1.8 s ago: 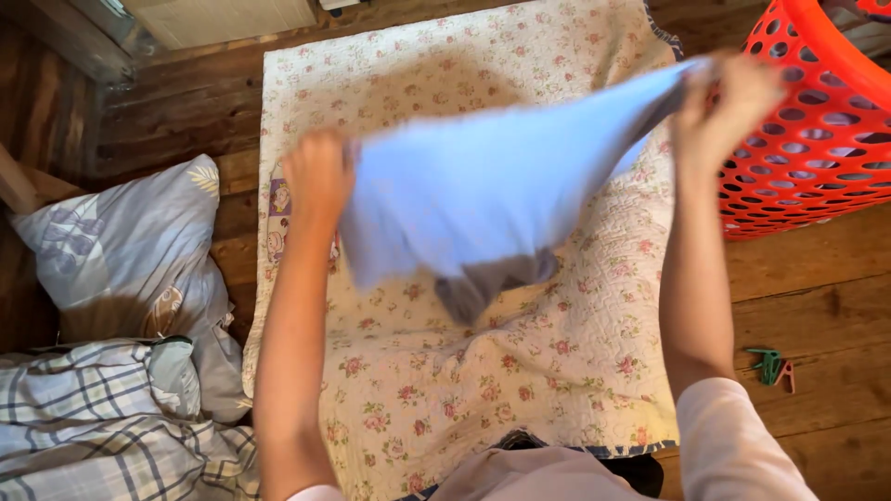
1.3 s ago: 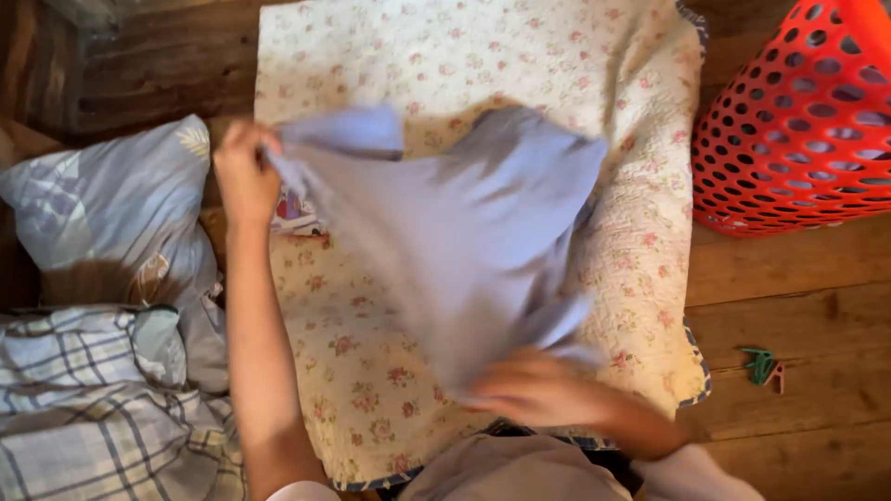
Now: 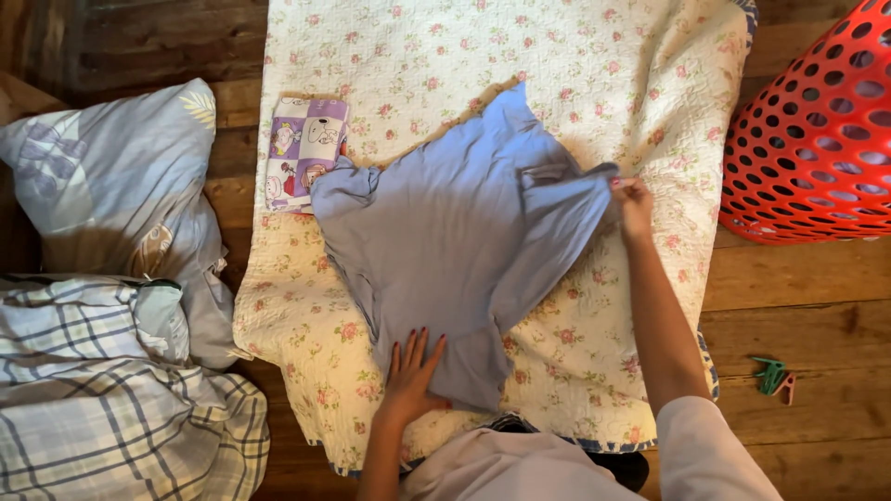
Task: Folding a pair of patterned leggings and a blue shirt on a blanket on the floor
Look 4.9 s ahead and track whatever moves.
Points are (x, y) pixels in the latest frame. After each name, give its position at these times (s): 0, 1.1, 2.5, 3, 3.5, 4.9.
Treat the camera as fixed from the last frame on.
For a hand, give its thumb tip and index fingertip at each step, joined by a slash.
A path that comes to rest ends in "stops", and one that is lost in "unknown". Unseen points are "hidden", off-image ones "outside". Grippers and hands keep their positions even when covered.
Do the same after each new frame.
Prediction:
light blue shirt: (445, 244) (460, 231) (470, 241) (471, 239) (471, 242) (492, 14)
left hand: (451, 407)/(443, 337) (381, 336)/(389, 313) (374, 356)/(369, 311) (366, 307)/(363, 303) (371, 324)/(365, 318) (255, 19)/outside
right hand: (611, 185)/(616, 183) (653, 162)/(645, 160) (720, 221)/(720, 229) (685, 244)/(680, 246) (689, 247)/(683, 254) unknown

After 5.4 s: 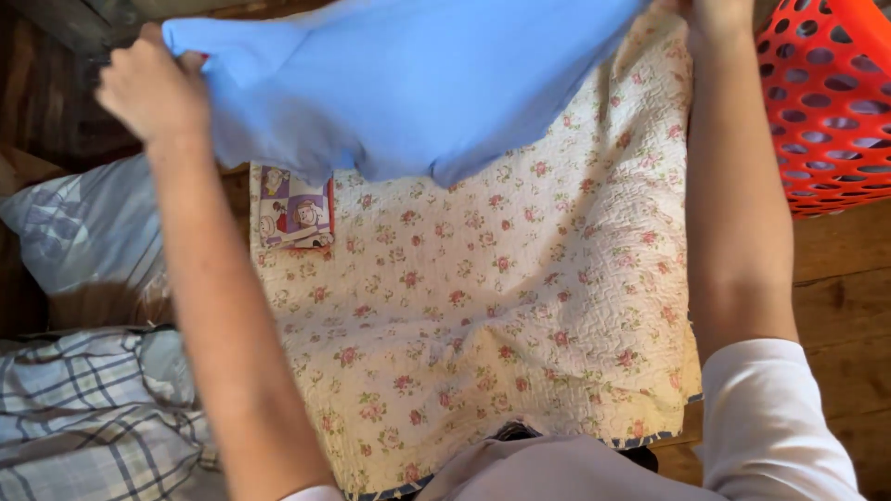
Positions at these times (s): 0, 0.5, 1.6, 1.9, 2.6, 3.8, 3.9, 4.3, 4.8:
light blue shirt: (418, 81) (434, 79) (471, 245) (467, 228) (451, 200) (404, 77) (383, 64) (433, 211) (446, 228)
left hand: (194, 57)/(165, 52) (155, 123)/(154, 99) (330, 276)/(340, 276) (368, 280)/(360, 277) (270, 229)/(271, 222) (126, 41)/(123, 43) (96, 49)/(90, 40) (274, 300)/(272, 284) (316, 330)/(313, 320)

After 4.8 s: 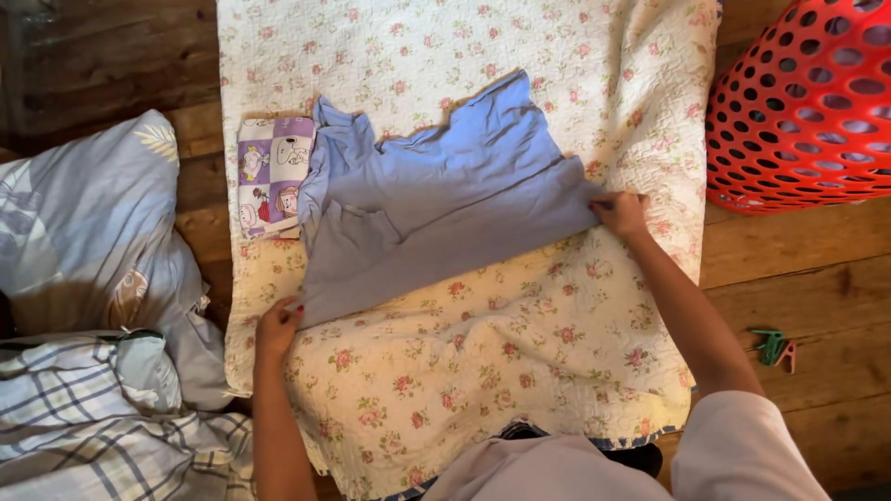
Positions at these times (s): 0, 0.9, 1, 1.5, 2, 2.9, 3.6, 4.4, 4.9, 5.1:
left hand: (305, 310)/(301, 299) (369, 285)/(346, 273) (366, 261)/(358, 244) (373, 226)/(373, 223) (390, 297)/(382, 279) (329, 274)/(317, 256) (281, 231)/(278, 229) (329, 161)/(316, 152) (286, 161)/(296, 135) (275, 182)/(280, 161)
right hand: (594, 204)/(589, 199) (540, 245)/(565, 200) (531, 241)/(544, 198) (493, 248)/(494, 212) (494, 244)/(495, 214) (415, 263)/(407, 242) (538, 193)/(561, 174) (524, 110)/(513, 81) (533, 105)/(528, 95) (550, 104)/(546, 97)

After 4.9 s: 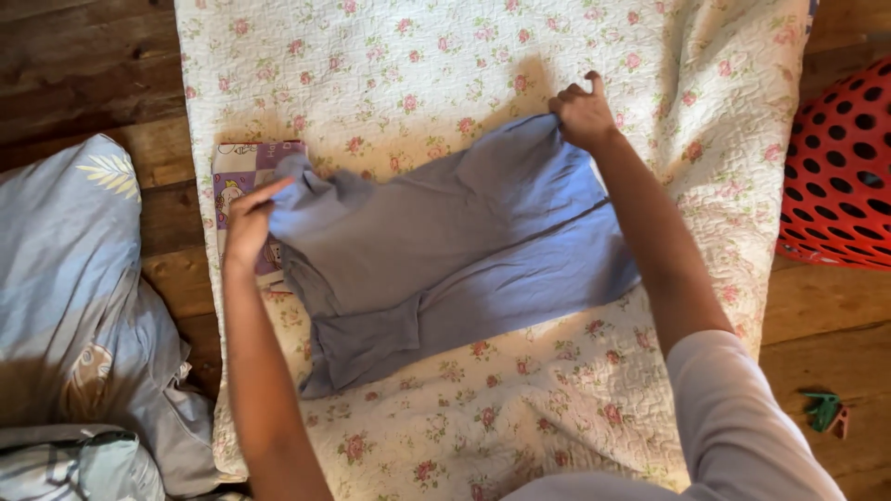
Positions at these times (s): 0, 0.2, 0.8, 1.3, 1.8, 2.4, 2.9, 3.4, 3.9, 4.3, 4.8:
light blue shirt: (445, 250) (447, 257) (465, 291) (465, 295) (472, 285) (474, 284) (473, 281) (475, 294) (473, 285) (479, 300) (495, 264)
left hand: (272, 207)/(284, 175) (262, 243)/(266, 216) (311, 363)/(314, 352) (319, 376)/(333, 359) (337, 349)/(346, 330) (337, 360)/(332, 314) (343, 361)/(346, 312) (344, 321)/(326, 297) (332, 322)/(311, 325) (355, 335)/(326, 316) (394, 315)/(355, 290)
right hand: (563, 124)/(558, 113) (589, 132)/(585, 123) (627, 243)/(620, 233) (622, 276)/(620, 270) (405, 316)/(405, 301) (425, 304)/(406, 297) (429, 324)/(413, 298) (496, 266)/(503, 238) (580, 228)/(626, 214) (609, 239)/(616, 223) (618, 224)/(636, 190)

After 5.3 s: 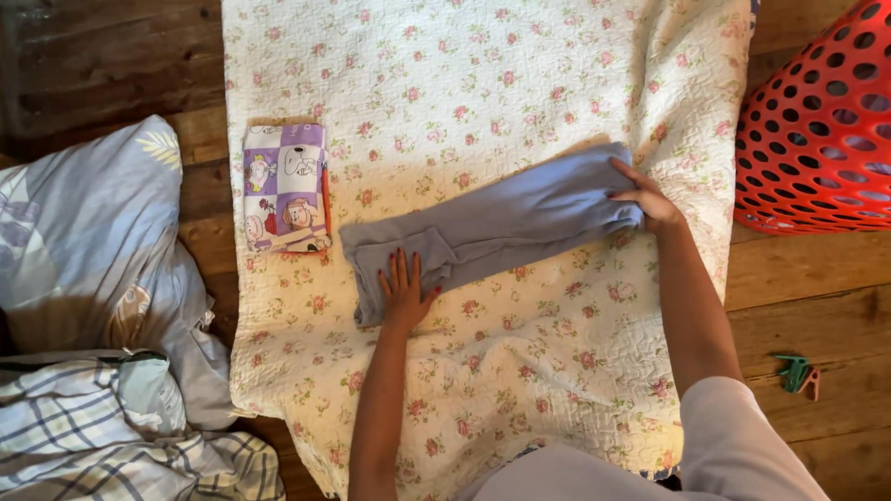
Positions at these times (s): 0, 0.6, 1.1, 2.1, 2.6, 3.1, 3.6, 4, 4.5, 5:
light blue shirt: (494, 225) (445, 249) (441, 250) (479, 248) (454, 252) (444, 260) (447, 262) (446, 263) (445, 239) (455, 228)
left hand: (439, 291)/(418, 254) (395, 224)/(412, 227) (408, 268)/(378, 255) (498, 253)/(486, 230) (407, 255)/(427, 242) (409, 264)/(395, 240) (478, 282)/(446, 252) (445, 293)/(428, 315) (411, 251)/(404, 248) (414, 254)/(408, 251)
right hand: (603, 199)/(609, 158) (464, 271)/(449, 230) (515, 244)/(509, 228) (524, 250)/(531, 207) (442, 297)/(446, 232) (455, 264)/(456, 232) (447, 249)/(447, 221) (435, 237)/(445, 206) (478, 212)/(477, 212) (498, 222)/(506, 214)

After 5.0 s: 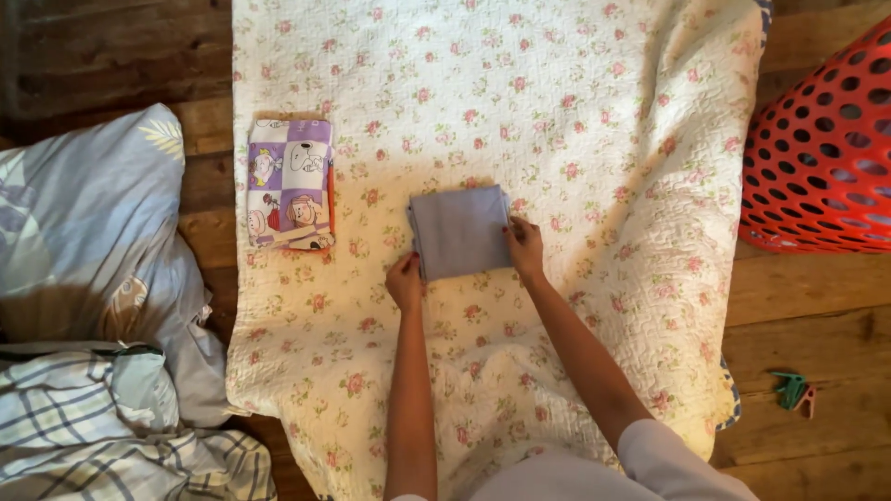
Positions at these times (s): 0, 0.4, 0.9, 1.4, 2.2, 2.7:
light blue shirt: (461, 232) (462, 236) (460, 225) (425, 76) (420, 108) (420, 108)
left hand: (419, 257)/(413, 253) (432, 246)/(422, 246) (421, 220)/(412, 223) (383, 87)/(371, 81) (435, 219)/(414, 197) (459, 289)/(436, 264)
right hand: (505, 228)/(513, 220) (501, 232)/(513, 223) (492, 217)/(502, 196) (475, 84)/(486, 58) (501, 200)/(507, 177) (525, 264)/(543, 235)

